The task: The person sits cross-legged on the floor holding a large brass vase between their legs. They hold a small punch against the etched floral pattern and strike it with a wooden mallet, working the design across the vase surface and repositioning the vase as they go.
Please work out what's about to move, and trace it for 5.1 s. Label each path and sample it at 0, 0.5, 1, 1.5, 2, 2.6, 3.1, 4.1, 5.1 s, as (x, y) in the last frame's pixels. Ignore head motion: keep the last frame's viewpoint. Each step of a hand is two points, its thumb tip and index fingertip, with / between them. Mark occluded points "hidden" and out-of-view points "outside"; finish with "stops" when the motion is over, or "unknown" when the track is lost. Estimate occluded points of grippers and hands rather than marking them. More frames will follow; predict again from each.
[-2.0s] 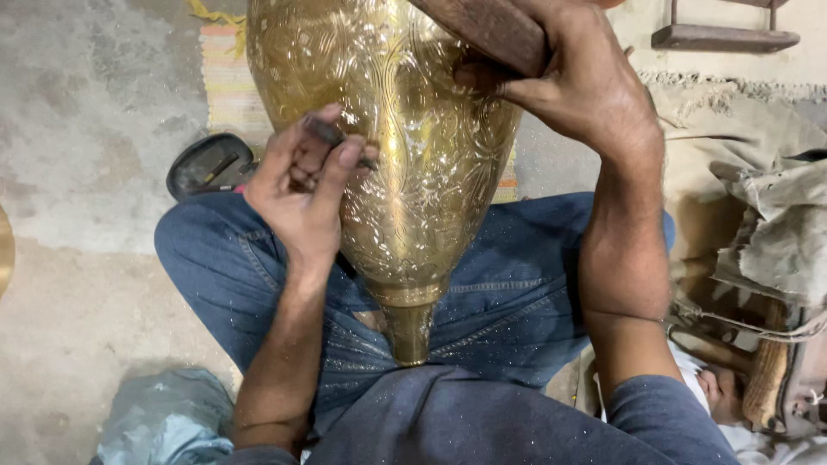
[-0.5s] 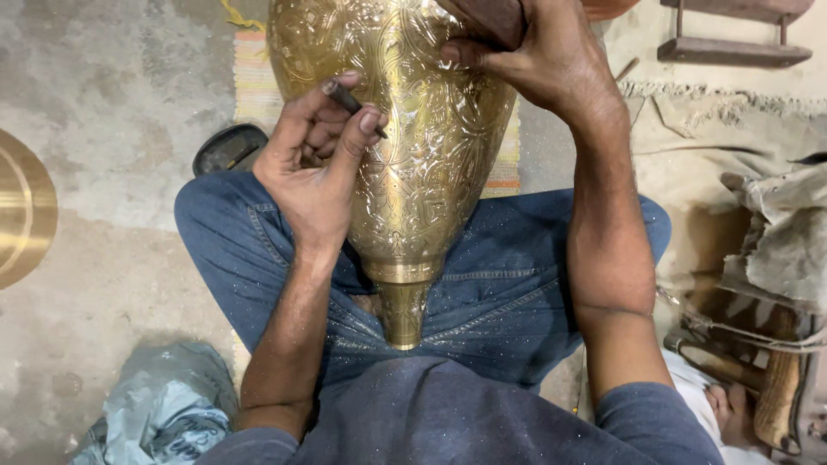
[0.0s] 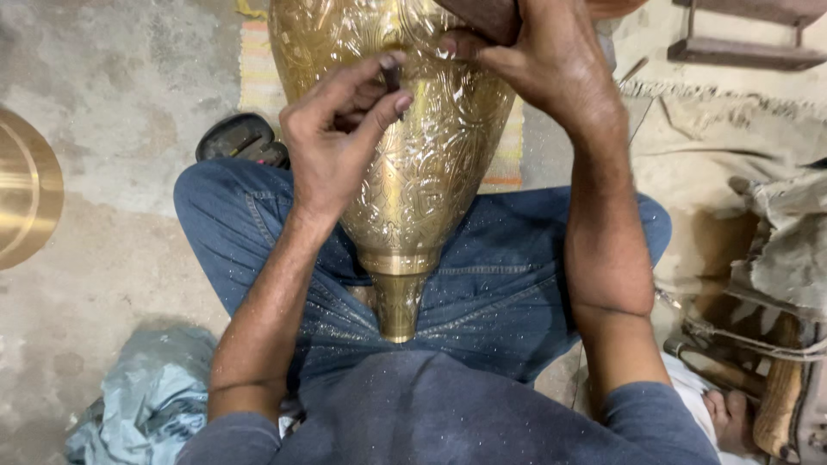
small metal punch: (393, 83) (402, 85) (409, 81) (410, 80) (413, 76) (416, 79) (415, 79) (400, 108) (407, 110)
wooden mallet stick: (488, 15) (508, 18) (493, 32) (476, 27) (480, 20) (506, 35) (483, 40) (478, 44) (453, 65)
left hand: (403, 97)/(389, 64) (410, 103)/(400, 69) (415, 107)/(406, 76) (416, 105)/(404, 71) (414, 106)/(402, 73) (414, 110)/(406, 70) (417, 105)/(413, 76) (402, 127)/(392, 116) (411, 129)/(401, 113)
right hand: (468, 50)/outside (541, 21)/(563, 4) (503, 29)/(518, 4) (523, 36)/outside (511, 40)/(508, 5) (502, 38)/(496, 28) (503, 55)/(499, 21) (518, 53)/(504, 6) (491, 76)/(487, 41)

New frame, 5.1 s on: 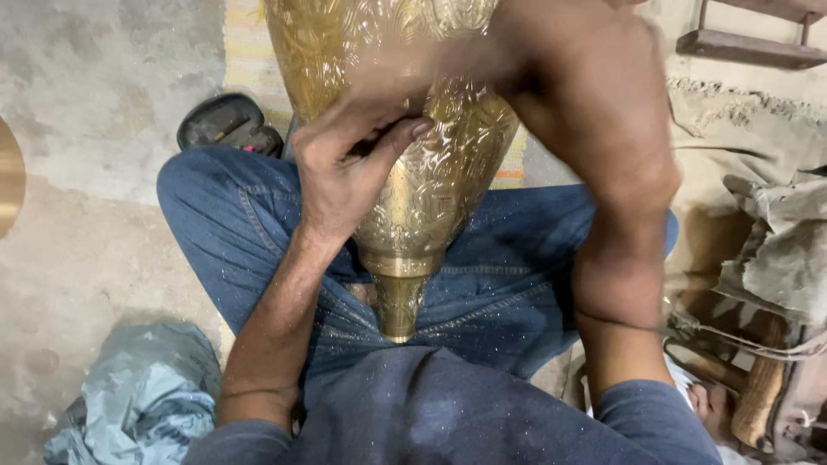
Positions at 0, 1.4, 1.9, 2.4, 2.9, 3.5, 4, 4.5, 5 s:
large engraved brass vase: (406, 147) (406, 147) (406, 147) (406, 147) (406, 147) (400, 125) (399, 121) (417, 144) (417, 144)
small metal punch: (416, 103) (420, 103) (423, 105) (424, 106) (422, 120) (209, 69) (278, 82) (431, 102) (429, 95)
wooden mallet stick: (472, 58) (549, 27) (547, 32) (508, 46) (478, 72) (460, 52) (506, 16) (494, 57) (670, 73)
left hand: (420, 123)/(411, 106) (419, 132)/(410, 96) (419, 132)/(410, 101) (418, 134)/(412, 104) (423, 138)/(420, 112) (209, 71)/(185, 42) (286, 81)/(262, 60) (420, 127)/(424, 89) (422, 122)/(431, 80)
right hand: (510, 71)/(512, 35) (483, 48)/(519, 42) (486, 47)/(516, 45) (488, 101)/(479, 61) (508, 50)/(510, 37) (468, 115)/(495, 28) (506, 83)/(526, 4) (514, 85)/(525, 30) (619, 54)/(640, 37)

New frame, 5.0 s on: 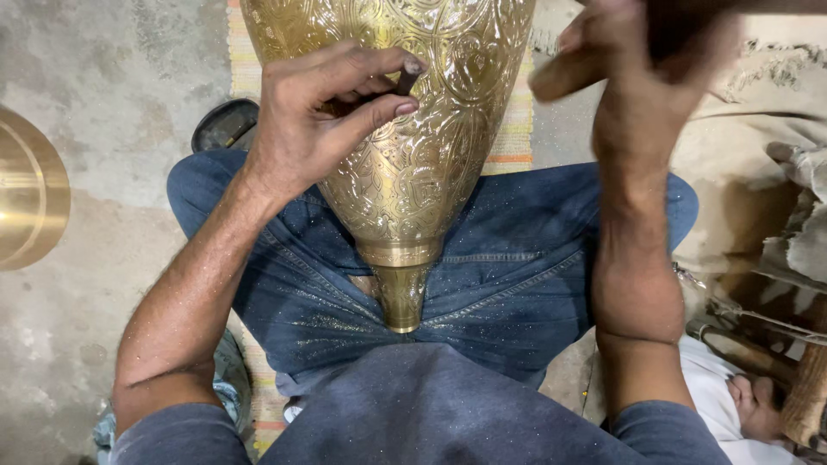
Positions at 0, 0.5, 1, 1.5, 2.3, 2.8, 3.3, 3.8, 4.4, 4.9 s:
small metal punch: (407, 80) (410, 80) (399, 87) (401, 74) (422, 79) (426, 77) (432, 76) (394, 62) (400, 70) (402, 76)
wooden mallet stick: (665, 28) (527, 45) (504, 59) (503, 32) (597, 32) (587, 37) (546, 47) outside (468, 16) (438, 20)
left hand: (404, 108)/(406, 64) (405, 106)/(404, 59) (397, 95)/(396, 68) (410, 94)/(400, 59) (412, 113)/(420, 62) (412, 109)/(417, 71) (416, 107)/(419, 65) (400, 89)/(388, 48) (403, 93)/(390, 66) (404, 100)/(388, 68)
right hand: (604, 14)/outside (575, 48)/(582, 24) (550, 59)/(556, 41) (542, 59)/(551, 35) (535, 39)/(560, 34) (534, 53)/(555, 42) (524, 49)/(547, 33) outside (507, 19)/outside (481, 21)/outside

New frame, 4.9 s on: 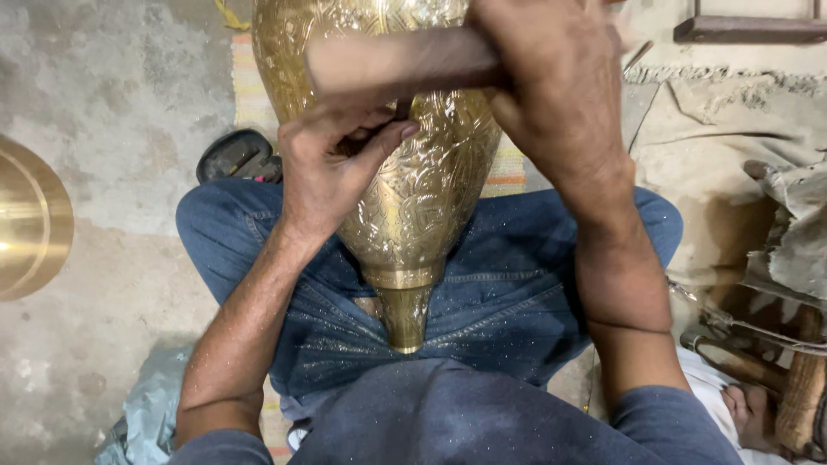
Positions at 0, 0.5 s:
wooden mallet stick: (439, 62) (463, 39)
right hand: (478, 62)/(478, 17) (488, 59)/(496, 55)

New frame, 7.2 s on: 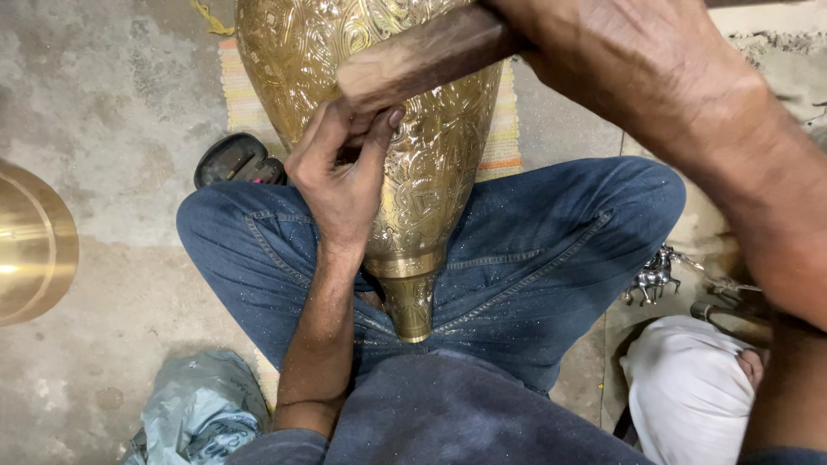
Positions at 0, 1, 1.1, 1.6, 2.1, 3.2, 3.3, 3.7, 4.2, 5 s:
large engraved brass vase: (394, 142) (394, 142) (394, 142) (394, 142) (386, 120) (395, 132) stops
small metal punch: (382, 114) (382, 92) (385, 96) (385, 96) (304, 82) (410, 87) (409, 84) (412, 83) stops
wooden mallet stick: hidden (471, 30) (454, 23) (489, 10) outside (465, 7) outside (470, 5) (516, 18) (522, 14)
left hand: (388, 114)/(370, 87) (388, 114)/(373, 83) (388, 116)/(373, 85) (392, 119)/(381, 95) (330, 84)/(313, 54) (408, 117)/(402, 85) (409, 118)/(401, 84) (409, 115)/(401, 81) (411, 110)/(404, 73) (411, 109)/(405, 74)

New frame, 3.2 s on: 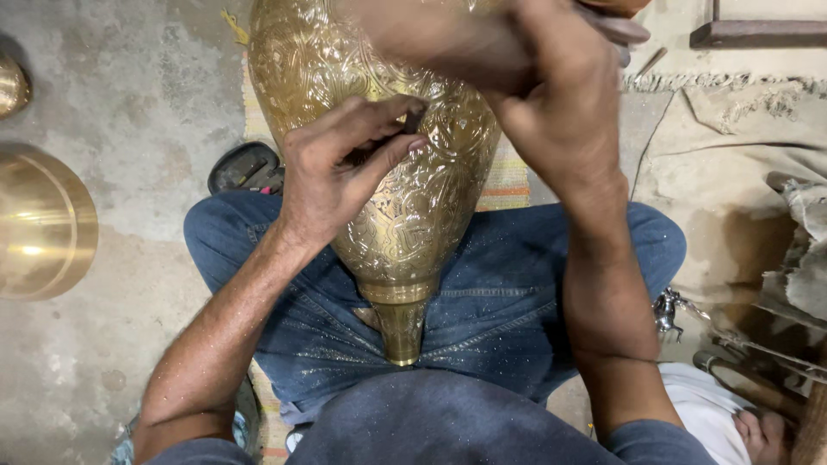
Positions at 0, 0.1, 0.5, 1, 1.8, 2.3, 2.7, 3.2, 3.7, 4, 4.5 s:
wooden mallet stick: (472, 49) (507, 42) (476, 48) (524, 61) (531, 58) (673, 65) (659, 60) (551, 63) (490, 100) (523, 91) (542, 67)
right hand: (497, 73)/(499, 52) (488, 76)/(489, 51) (496, 77)/(503, 59) (517, 72)/(543, 62) (523, 73)/(540, 68) (570, 47)/(598, 27) (565, 58)/(589, 47) (524, 81)/(552, 47) (526, 86)/(535, 73) (524, 91)/(523, 82) (506, 101)/(511, 71)

